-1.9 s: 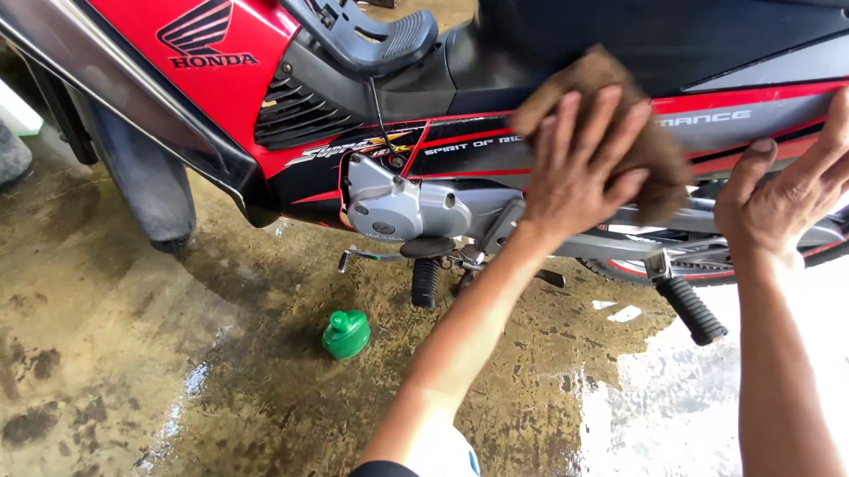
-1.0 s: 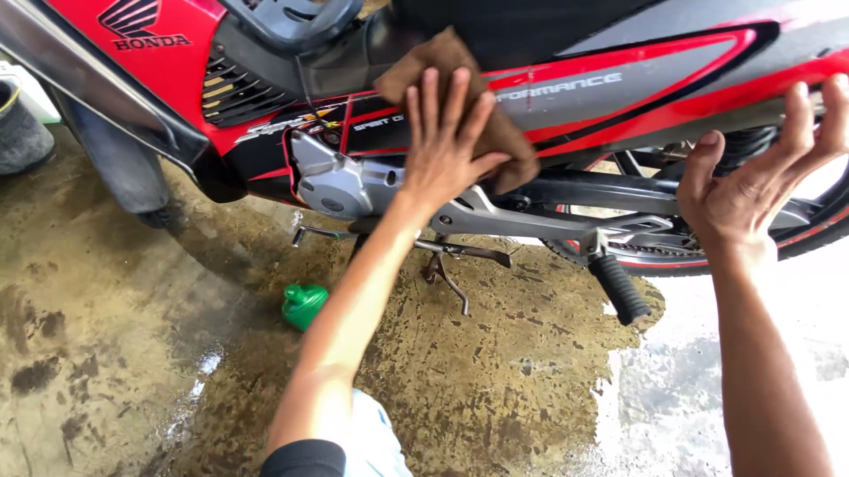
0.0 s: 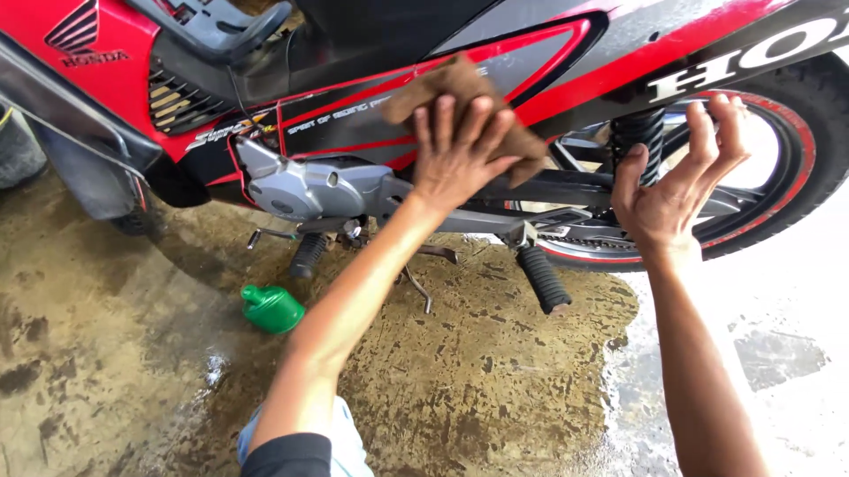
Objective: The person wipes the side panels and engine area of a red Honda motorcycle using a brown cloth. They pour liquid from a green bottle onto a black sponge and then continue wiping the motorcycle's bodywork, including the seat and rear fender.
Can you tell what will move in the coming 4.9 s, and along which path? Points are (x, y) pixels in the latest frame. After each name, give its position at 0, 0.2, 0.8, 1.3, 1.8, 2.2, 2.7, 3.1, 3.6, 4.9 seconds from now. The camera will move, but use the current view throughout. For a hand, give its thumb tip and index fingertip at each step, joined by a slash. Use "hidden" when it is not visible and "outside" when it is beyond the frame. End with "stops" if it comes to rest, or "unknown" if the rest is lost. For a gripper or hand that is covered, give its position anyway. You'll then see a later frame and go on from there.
brown cloth: (464, 119) (566, 69) (449, 110) (589, 56) (534, 59) (598, 64) (484, 68) (610, 62) (537, 62) (536, 127)
left hand: (526, 160)/(509, 116) (627, 121)/(626, 58) (514, 150)/(487, 100) (633, 104)/(603, 24) (594, 109)/(551, 26) (613, 128)/(631, 29) (494, 144)/(463, 78) (479, 159)/(402, 58) (470, 156)/(391, 60) (462, 173)/(396, 69)
right hand: (646, 151)/(691, 106) (659, 152)/(709, 106) (653, 160)/(701, 116) (684, 148)/(737, 105) (659, 155)/(696, 118) (645, 146)/(680, 109) (447, 140)/(471, 67) (588, 71)/outside (471, 106)/(496, 32) (496, 157)/(496, 127)

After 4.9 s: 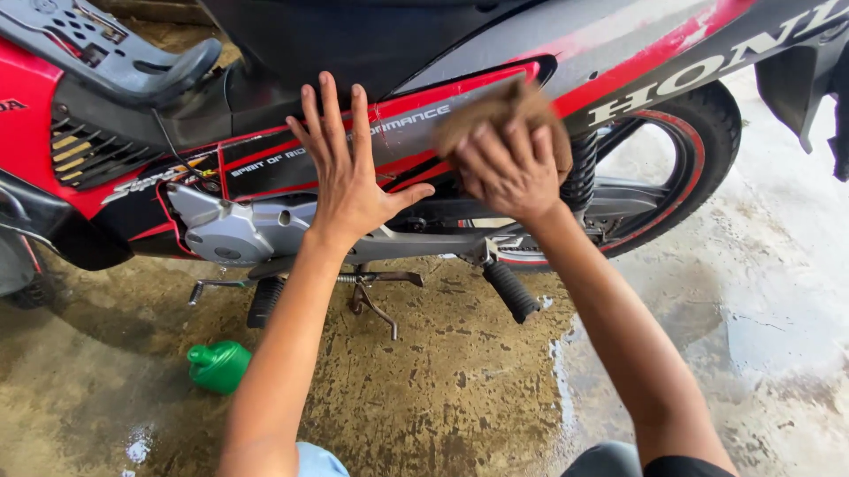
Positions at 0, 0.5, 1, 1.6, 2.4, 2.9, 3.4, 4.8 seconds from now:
brown cloth: (507, 130) (574, 58) (616, 50) (394, 134) (577, 44) (719, 50) (585, 95) outside
left hand: (445, 187)/(362, 93) (442, 191)/(358, 95) (420, 185)/(346, 93) (359, 176)/(304, 112) (525, 146)/(480, 65) (568, 136)/(531, 46) (560, 125)/(539, 34) (630, 120)/(622, 23)
right hand: (469, 164)/(470, 136) (508, 91)/(553, 27) (567, 86)/(594, 9) (344, 169)/(315, 127) (538, 98)/(561, 33) (686, 99)/(723, 42) (552, 132)/(577, 86) outside

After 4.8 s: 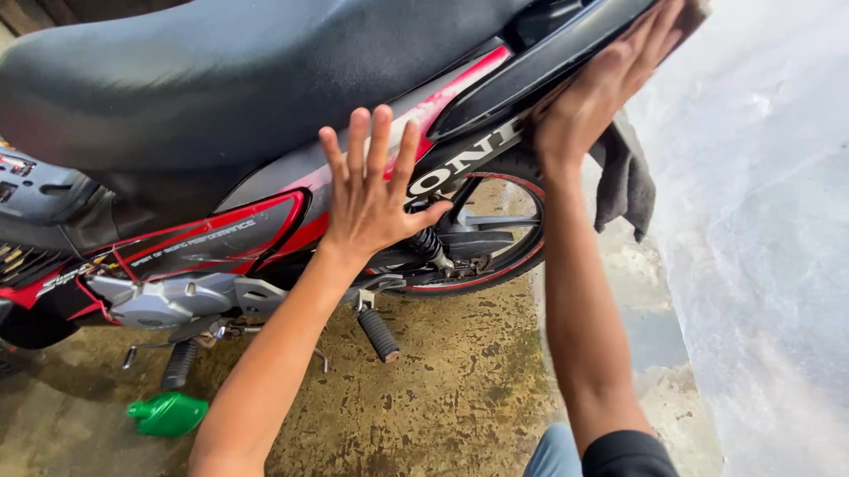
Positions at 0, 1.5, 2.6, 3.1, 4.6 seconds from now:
brown cloth: (630, 56) hidden (630, 29) (594, 81) (553, 106)
left hand: (457, 200)/(413, 126) (462, 188)/(421, 117) (469, 183)/(422, 115) (468, 185)/(428, 116) (469, 206)/(422, 112)

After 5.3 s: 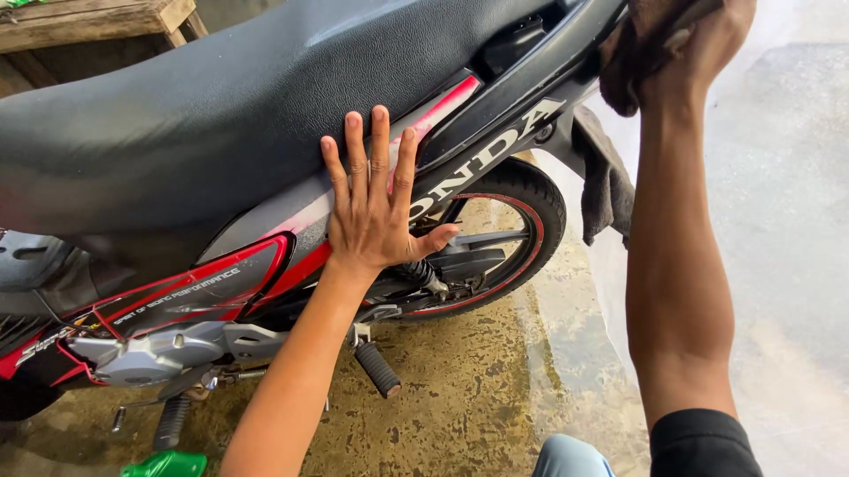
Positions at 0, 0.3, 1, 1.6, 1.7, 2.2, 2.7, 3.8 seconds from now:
brown cloth: (650, 46) (554, 74) (537, 87) (525, 98) (568, 82) (558, 125) (486, 150) (370, 310)
left hand: (459, 225)/(410, 131) (460, 224)/(406, 134) (456, 227)/(399, 138) (440, 223)/(392, 139) (445, 226)/(398, 141) (439, 230)/(390, 146) (382, 263)/(347, 178) (337, 343)/(332, 299)
right hand: outside (545, 62)/(530, 15) unknown

